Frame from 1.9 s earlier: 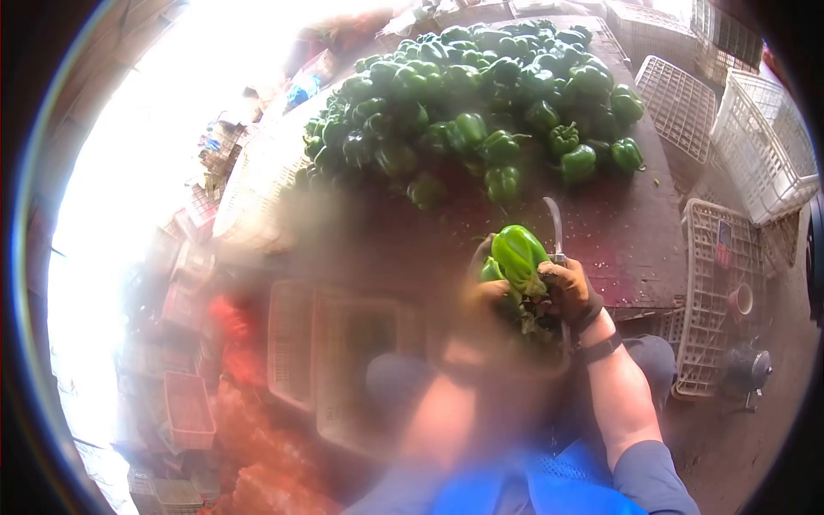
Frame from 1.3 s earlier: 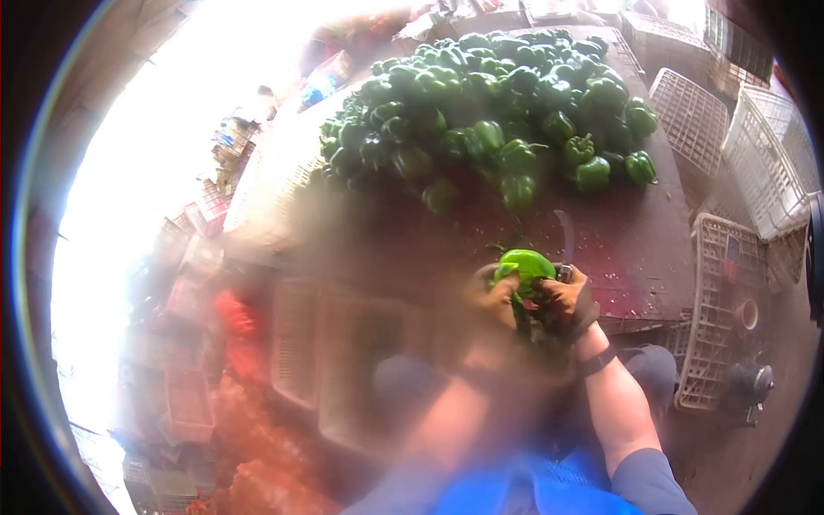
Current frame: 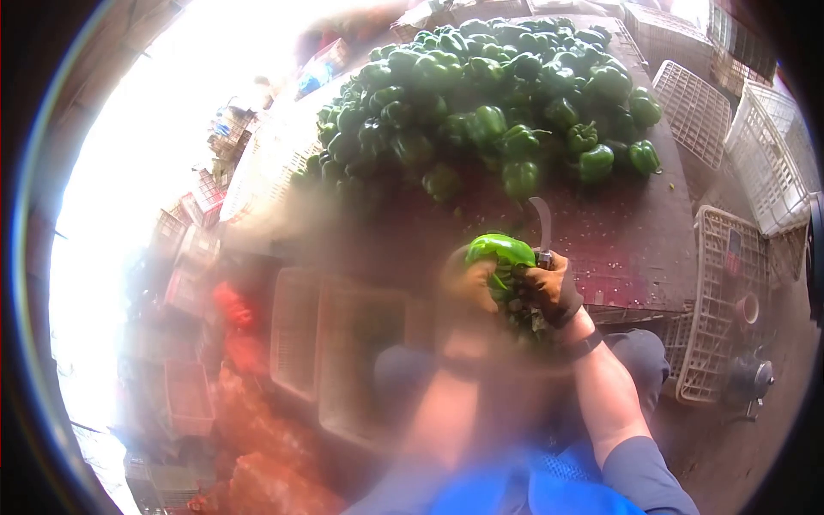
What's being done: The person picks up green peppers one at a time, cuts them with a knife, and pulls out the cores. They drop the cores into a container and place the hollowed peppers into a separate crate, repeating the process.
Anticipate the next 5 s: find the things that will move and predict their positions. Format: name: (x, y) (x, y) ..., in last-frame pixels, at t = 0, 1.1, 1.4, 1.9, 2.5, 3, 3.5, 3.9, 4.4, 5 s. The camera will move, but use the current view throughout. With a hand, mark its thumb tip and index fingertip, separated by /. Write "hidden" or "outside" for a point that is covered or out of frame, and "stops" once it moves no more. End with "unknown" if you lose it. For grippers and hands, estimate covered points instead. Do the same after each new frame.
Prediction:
curved knife: (545, 233) (544, 231) (543, 235) (493, 265) (494, 267) (504, 271) (539, 233) (550, 211) (512, 238) (517, 239)
green bell pepper: (500, 254) (484, 266) (383, 279) hidden hidden hidden hidden hidden hidden hidden
green bell pepper: (488, 122) (488, 122) (488, 122) (488, 122) (488, 122) (488, 122) (488, 116) (480, 149) (493, 236) (488, 244)
left hand: (490, 259)/(490, 252) (474, 281)/(472, 269) (370, 281)/(369, 275) (480, 304)/(476, 283) (493, 300)/(490, 289) (383, 282)/(368, 266) (496, 122)/(461, 114) (485, 166)/(452, 147) (506, 260)/(470, 219) (484, 254)/(478, 234)
right hand: (517, 269)/(518, 258) (512, 262)/(515, 257) (519, 266)/(519, 256) (493, 304)/(492, 297) (495, 303)/(500, 299) (512, 306)/(513, 290) (541, 268)/(544, 248) (551, 239)/(551, 227) (516, 262)/(525, 237) (505, 269)/(517, 247)

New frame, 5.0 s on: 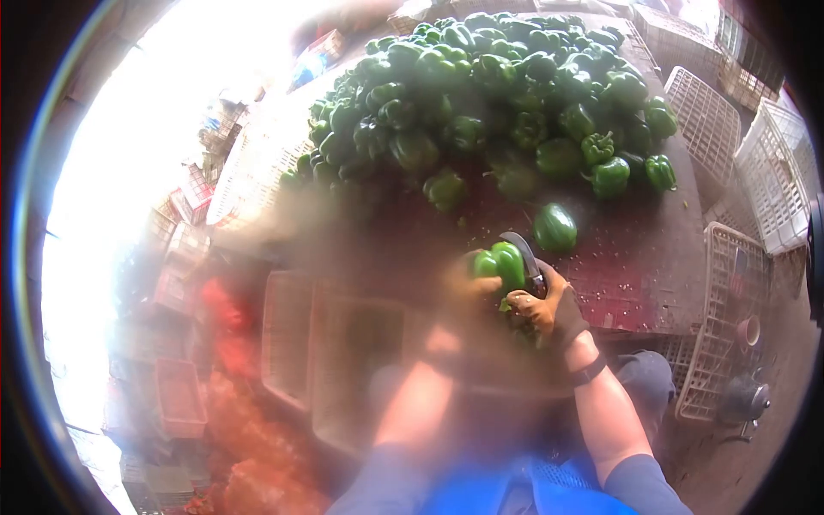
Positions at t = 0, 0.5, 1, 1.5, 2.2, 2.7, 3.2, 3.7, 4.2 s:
curved knife: (528, 260) (553, 250) (549, 255) (565, 254) (554, 275) (552, 279) (537, 279) (521, 279) (502, 296)
green bell pepper: (498, 268) (524, 282) (526, 292) (533, 303) (498, 335) (458, 340) (256, 347) hidden hidden
pale pepper core: hidden hidden hidden hidden (530, 314) (517, 290) (501, 308) (491, 315) (500, 318)
left hand: (492, 277)/(485, 252) (511, 293)/(506, 268) (518, 307)/(505, 263) (530, 321)/(513, 267) (485, 321)/(515, 302) (454, 327)/(482, 297) (263, 350)/(281, 329) (480, 328)/(487, 308) (497, 329)/(493, 310)
right hand: (515, 295)/(527, 268) (529, 297)/(527, 273) (531, 297)/(528, 278) (537, 300)/(538, 267) (532, 319)/(523, 287) (531, 295)/(529, 271) (513, 305)/(505, 283) (506, 326)/(500, 293) (506, 331)/(502, 305)

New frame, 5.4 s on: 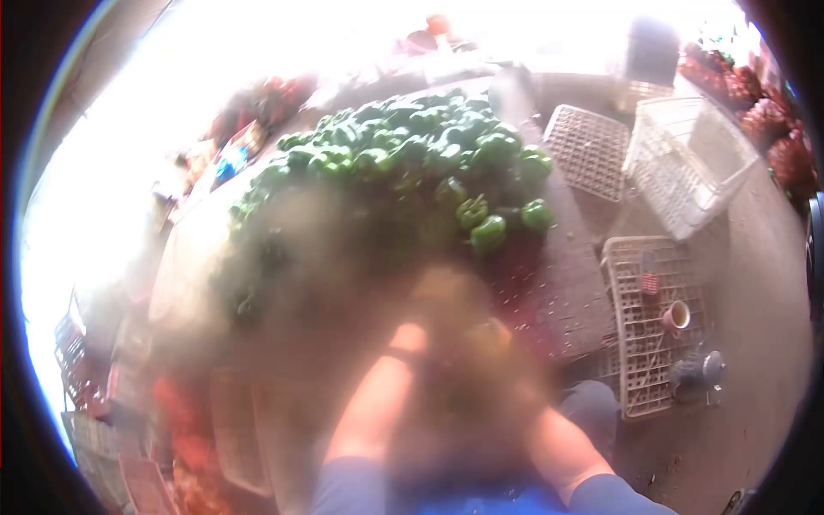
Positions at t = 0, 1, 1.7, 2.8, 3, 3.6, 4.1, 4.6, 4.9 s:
curved knife: hidden (447, 331) (450, 347) (454, 322) (451, 325) (436, 328) (431, 341) (424, 382) (445, 337)
green bell pepper: hidden (429, 342) (421, 326) (417, 357) (422, 356) (415, 350) (367, 346) (287, 419) hidden
left hand: (448, 318)/(462, 275) (444, 358)/(426, 328) (419, 327)/(412, 323) (414, 378)/(405, 350) (435, 384)/(403, 341) (433, 373)/(412, 349) (378, 376)/(376, 347) (263, 409)/(244, 394) (385, 289)/(368, 262)
right hand: (471, 333)/(467, 326) (456, 356)/(456, 335) (464, 365)/(465, 348) (440, 359)/(435, 356) (433, 361)/(429, 353) (432, 362)/(429, 360) (421, 375)/(418, 369) (437, 401)/(442, 390) (454, 363)/(458, 359)

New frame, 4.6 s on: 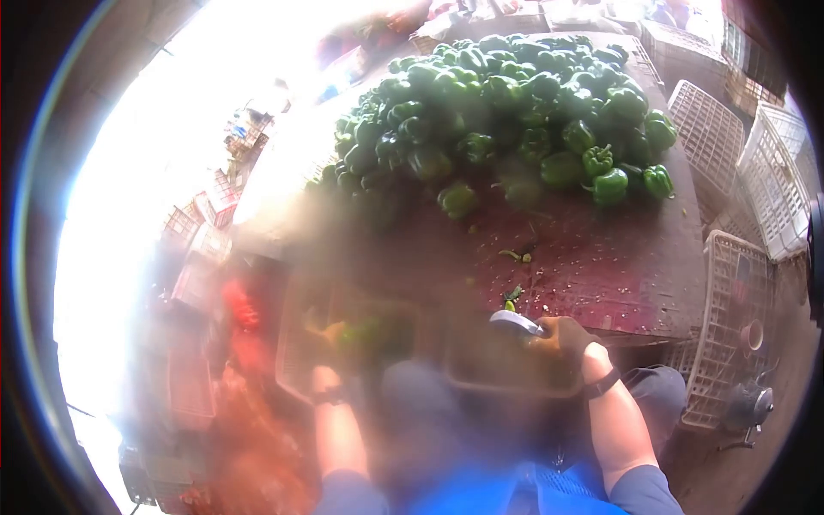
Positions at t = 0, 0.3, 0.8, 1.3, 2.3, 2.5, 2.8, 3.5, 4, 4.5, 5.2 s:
curved knife: (520, 322) (551, 279) (569, 253) (546, 273) (579, 265) (586, 270) (558, 264) (540, 281) (565, 272) (510, 314) (557, 252)
green bell pepper: (521, 192) (521, 192) (520, 238) (526, 278) (543, 287) (543, 289) (537, 297) (522, 309) (505, 317) (355, 338) hidden
left hand: (341, 320)/(324, 302) (502, 217)/(490, 186) (529, 254)/(508, 226) (537, 288)/(516, 271) (541, 301)/(543, 294) (535, 300)/(535, 290) (545, 325)/(538, 295) (524, 312)/(527, 299) (505, 307)/(512, 296) (354, 334)/(346, 322) (462, 110)/(429, 73)
right hand: (528, 344)/(534, 334) (555, 309)/(558, 306) (564, 282)/(566, 275) (551, 299)/(556, 292) (552, 300)/(550, 288) (556, 305)/(553, 293) (547, 296)/(540, 289) (531, 326)/(527, 293) (531, 312)/(531, 284) (521, 345)/(521, 329) (554, 284)/(553, 268)

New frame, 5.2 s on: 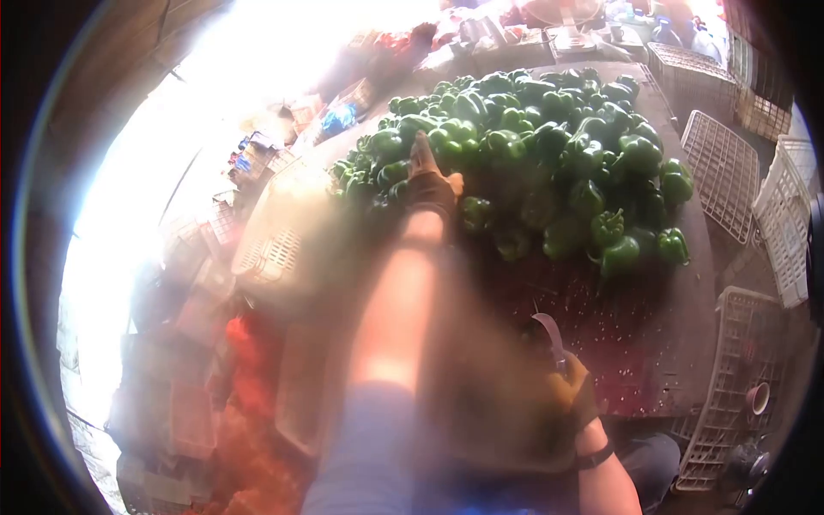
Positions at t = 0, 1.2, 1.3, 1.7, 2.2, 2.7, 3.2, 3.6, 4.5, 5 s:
curved knife: (555, 340) (531, 338) (532, 339) (528, 366) (550, 351) (564, 351) (583, 343) (567, 347) stops
green bell pepper: (444, 160) (504, 345) (507, 348) (500, 340) (522, 365) (522, 370) (538, 356) (530, 353) (514, 361) (508, 366)
left hand: (455, 175)/(417, 132) (513, 367)/(488, 327) (514, 370)/(488, 330) (510, 352)/(486, 332) (514, 378)/(506, 354) (510, 384)/(511, 368) (523, 367)/(516, 334) (527, 392)/(532, 367) (492, 405)/(502, 375) (472, 386)/(459, 361)
right hand: (549, 377)/(549, 356) (535, 370)/(543, 346) (536, 371)/(545, 347) (534, 391)/(541, 366) (519, 391)/(533, 360) (533, 392)/(534, 369) (557, 364)/(553, 359) (543, 373)/(544, 364) stops

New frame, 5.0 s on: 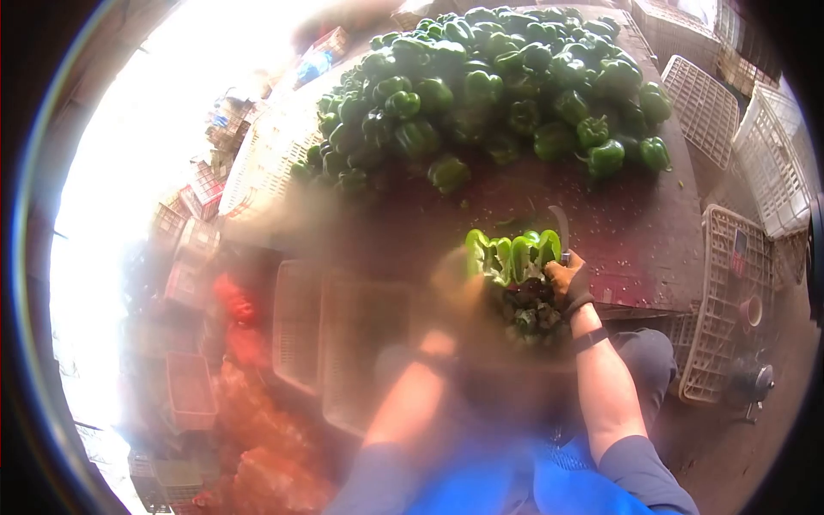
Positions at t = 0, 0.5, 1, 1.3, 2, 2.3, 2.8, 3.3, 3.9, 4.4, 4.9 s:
curved knife: (564, 234) (549, 238) (530, 231) (537, 202) (585, 167) (590, 158) (549, 209) (552, 210) (557, 212) (584, 199) (589, 191)
green bell pepper: (512, 255) (516, 259) (348, 297) hidden hidden hidden hidden hidden hidden hidden hidden
green bell pepper: (482, 90) (482, 90) (482, 90) (482, 90) (484, 85) (500, 95) (533, 219) (511, 214) (506, 213) (549, 225) (547, 223)
left hand: (480, 274)/(465, 249) (516, 273)/(488, 248) (346, 305)/(334, 283) (343, 295)/(329, 280) (504, 91)/(466, 72) (512, 113)/(482, 86) (548, 234)/(517, 209) (521, 222)/(496, 214) (490, 233)/(483, 211) (552, 240)/(530, 210) (547, 236)/(539, 215)
right hand: (547, 263)/(545, 256) (533, 272)/(529, 255) (517, 270)/(517, 244) (537, 243)/(535, 225) (589, 197)/(590, 184) (589, 190)/(591, 172) (561, 235)/(562, 221) (558, 267)/(561, 261) (551, 249)/(557, 235) (561, 246)/(562, 222) (562, 242)/(558, 231)

